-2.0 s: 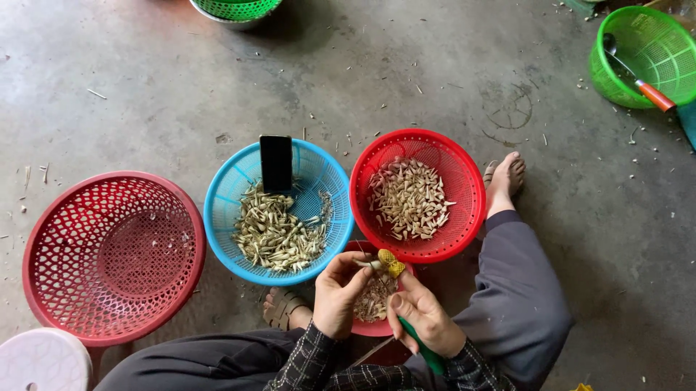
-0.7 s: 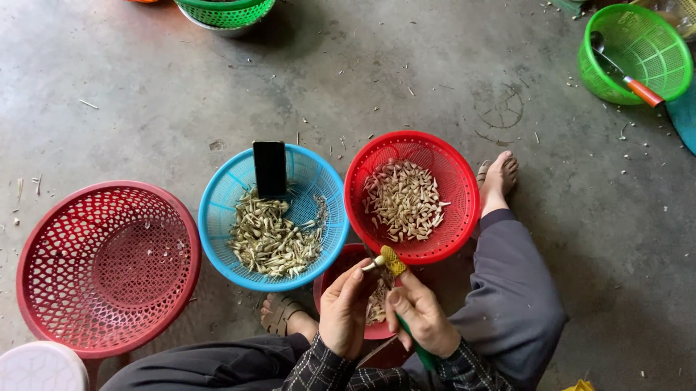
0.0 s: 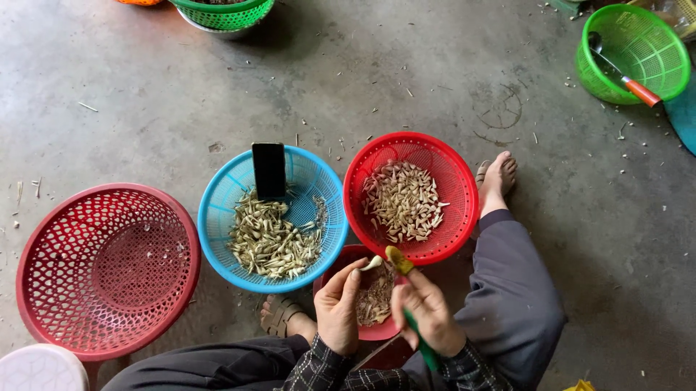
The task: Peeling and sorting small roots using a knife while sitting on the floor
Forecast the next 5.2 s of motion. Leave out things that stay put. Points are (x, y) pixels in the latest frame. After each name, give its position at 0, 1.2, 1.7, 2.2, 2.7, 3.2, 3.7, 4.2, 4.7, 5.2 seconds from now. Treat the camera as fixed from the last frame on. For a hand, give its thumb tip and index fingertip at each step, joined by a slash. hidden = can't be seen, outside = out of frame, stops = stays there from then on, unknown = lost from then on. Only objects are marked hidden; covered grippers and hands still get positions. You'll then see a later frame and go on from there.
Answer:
green-handled knife: (407, 312) (389, 303) (390, 300) (394, 300) (409, 316) (404, 315) (413, 300) (397, 307) (402, 313) (391, 308)
small pale root: (372, 264) (373, 266) (371, 266) (376, 269) (379, 268) (376, 263) (373, 267) (359, 273) (370, 279) (366, 274)
left hand: (356, 276)/(364, 261) (365, 280)/(365, 269) (365, 280)/(362, 266) (369, 283)/(367, 271) (372, 281)/(369, 269) (367, 277)/(362, 263) (363, 279)/(358, 269) (364, 277)/(361, 263) (374, 284)/(371, 274) (372, 290)/(372, 272)
right hand: (403, 292)/(391, 248) (385, 302)/(377, 283) (387, 301)/(380, 290) (389, 304)/(384, 296) (401, 301)/(395, 247) (396, 300)/(389, 254) (413, 284)/(389, 262) (391, 304)/(391, 299) (393, 295)/(384, 257) (387, 308)/(380, 295)

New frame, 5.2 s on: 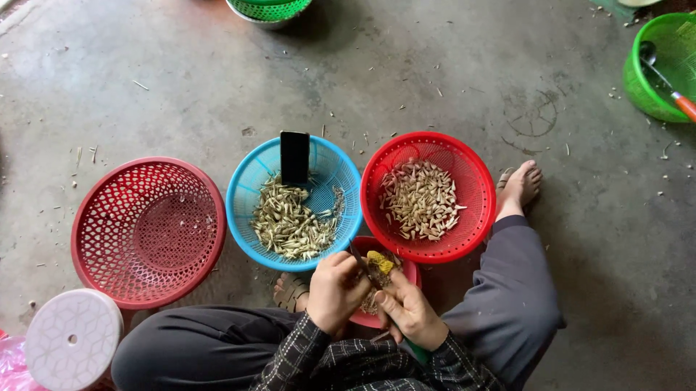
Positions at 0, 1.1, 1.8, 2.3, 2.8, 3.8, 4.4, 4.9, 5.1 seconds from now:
green-handled knife: (383, 299) (409, 298) (380, 313) (368, 317) (374, 327) (370, 325) (374, 320) (379, 319) (370, 326)
small pale root: hidden hidden (348, 276) (346, 288) (330, 286) (339, 291) (347, 295) (347, 289) (344, 287)
left hand: (367, 280)/(368, 263) (335, 211)/(329, 196) (345, 290)/(341, 273) (344, 304)/(339, 299) (324, 293)/(324, 283) (333, 297)/(335, 288) (344, 303)/(345, 291) (334, 295)/(342, 283) (332, 292)/(339, 283)
right hand: (378, 298)/(374, 286) (405, 281)/(399, 250) (371, 300)/(358, 279) (362, 311)/(353, 281) (367, 310)/(353, 284) (366, 314)/(346, 292) (364, 305)/(355, 277) (374, 300)/(356, 272) (365, 314)/(353, 296)

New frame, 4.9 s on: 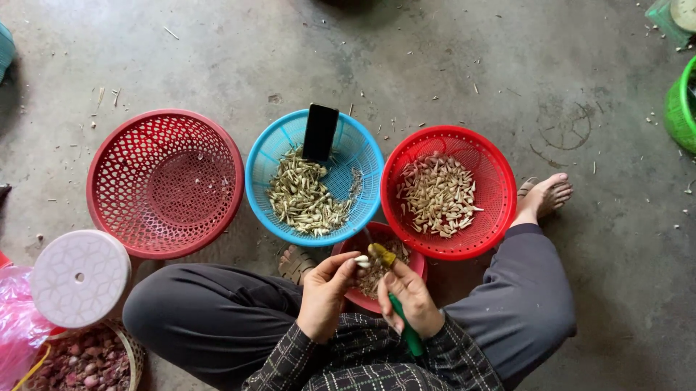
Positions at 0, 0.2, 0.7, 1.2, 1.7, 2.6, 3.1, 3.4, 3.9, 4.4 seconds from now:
green-handled knife: (391, 294) (380, 300) (397, 292) (400, 292) (406, 292) (413, 285) (390, 292) (384, 298) stops
small pale root: (362, 262) (359, 260) (366, 246) (385, 249) (384, 245) hidden hidden hidden hidden hidden
small pale root: hidden hidden hidden hidden hidden (342, 199) (353, 243) (359, 259) (359, 261) (361, 265)
left hand: (349, 266)/(357, 255) (347, 263)/(354, 256) (354, 248)/(358, 244) (373, 250)/(376, 247) (371, 245)/(375, 240) (349, 197)/(348, 194) (347, 249)/(350, 241) (353, 266)/(351, 258) (352, 268)/(350, 261) (354, 273)/(353, 265)
right hand: (389, 276)/(374, 247) (377, 288)/(366, 270) (398, 278)/(390, 243) (398, 282)/(387, 263) (404, 277)/(403, 249) (413, 271)/(414, 241) (390, 277)/(372, 247) (384, 284)/(365, 258) (384, 288)/(366, 260) (381, 291)/(367, 260)

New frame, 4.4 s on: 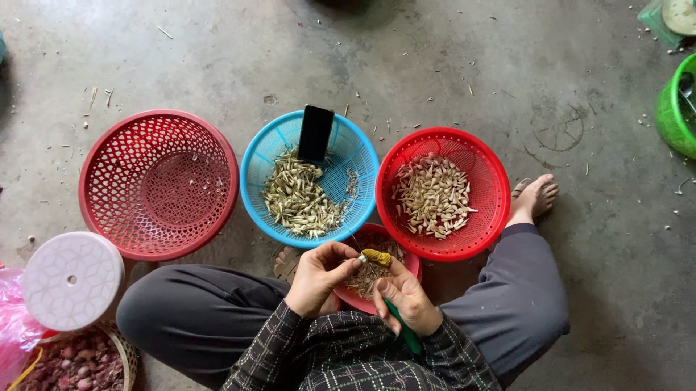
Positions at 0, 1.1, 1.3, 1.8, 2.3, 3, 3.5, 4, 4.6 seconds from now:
left hand: (355, 266)/(353, 259) (354, 260)/(354, 252) (354, 259)/(359, 251) (339, 256)/(355, 248) (353, 263)/(355, 267) stops
right hand: (381, 283)/(367, 254) (374, 282)/(368, 248) (379, 278)/(367, 258) (393, 273)/(374, 247) (372, 286)/(368, 266) (376, 291)/(367, 272) (378, 289)/(382, 240) (385, 297)/(389, 241) (382, 285)/(371, 264)

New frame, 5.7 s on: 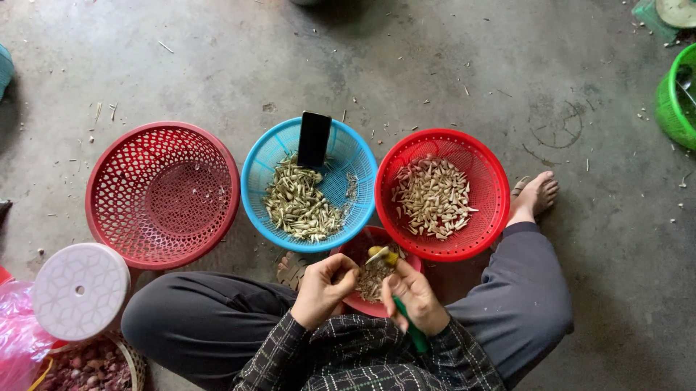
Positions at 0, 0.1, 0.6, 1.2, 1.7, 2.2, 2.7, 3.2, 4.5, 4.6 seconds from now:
green-handled knife: (395, 295) (384, 296) (377, 295) (382, 298) (383, 297) (389, 297) stops
left hand: (355, 276)/(357, 277) (353, 268)/(358, 268) (354, 268)/(357, 271) (355, 272)/(355, 272) (356, 275)/(356, 275) (355, 276)/(356, 275) (354, 275)/(353, 275) (358, 264)/(364, 260) (359, 270)/(363, 270) (357, 271)/(362, 268)
right hand: (392, 279)/(377, 247) (379, 286)/(365, 265) (377, 292)/(372, 275) (382, 287)/(369, 257) (381, 288)/(369, 271) (389, 303)/(376, 251) (391, 280)/(375, 249) (382, 290)/(372, 255) (388, 282)/(371, 258) (387, 281)/(372, 257)

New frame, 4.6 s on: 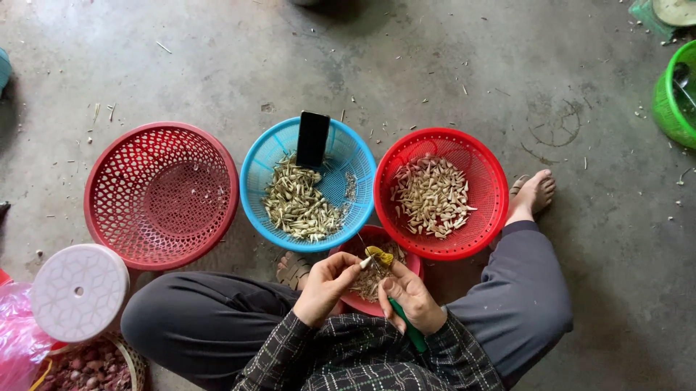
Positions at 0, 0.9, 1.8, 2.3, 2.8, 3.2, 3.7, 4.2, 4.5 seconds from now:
green-handled knife: (388, 294) (387, 292) (393, 299) (384, 296) (385, 298) (390, 296) (393, 294) (435, 290) (429, 292)
small pale root: (365, 262) (367, 264) (368, 248) (360, 256) (360, 264) (363, 256) (369, 262) (412, 251) hidden
left hand: (357, 270)/(361, 268) (369, 269)/(367, 271) (341, 217)/(370, 209) (359, 273)/(358, 223) (356, 274)/(344, 215) (353, 265)/(354, 259) (357, 271)/(355, 266) (404, 260)/(406, 246) (343, 189)/(343, 191)
right hand: (387, 280)/(371, 256) (384, 285)/(376, 256) (385, 285)/(379, 254) (380, 284)/(370, 260) (383, 285)/(367, 262) (388, 280)/(374, 256) (395, 282)/(378, 258) (445, 263)/(450, 240) (427, 276)/(439, 239)

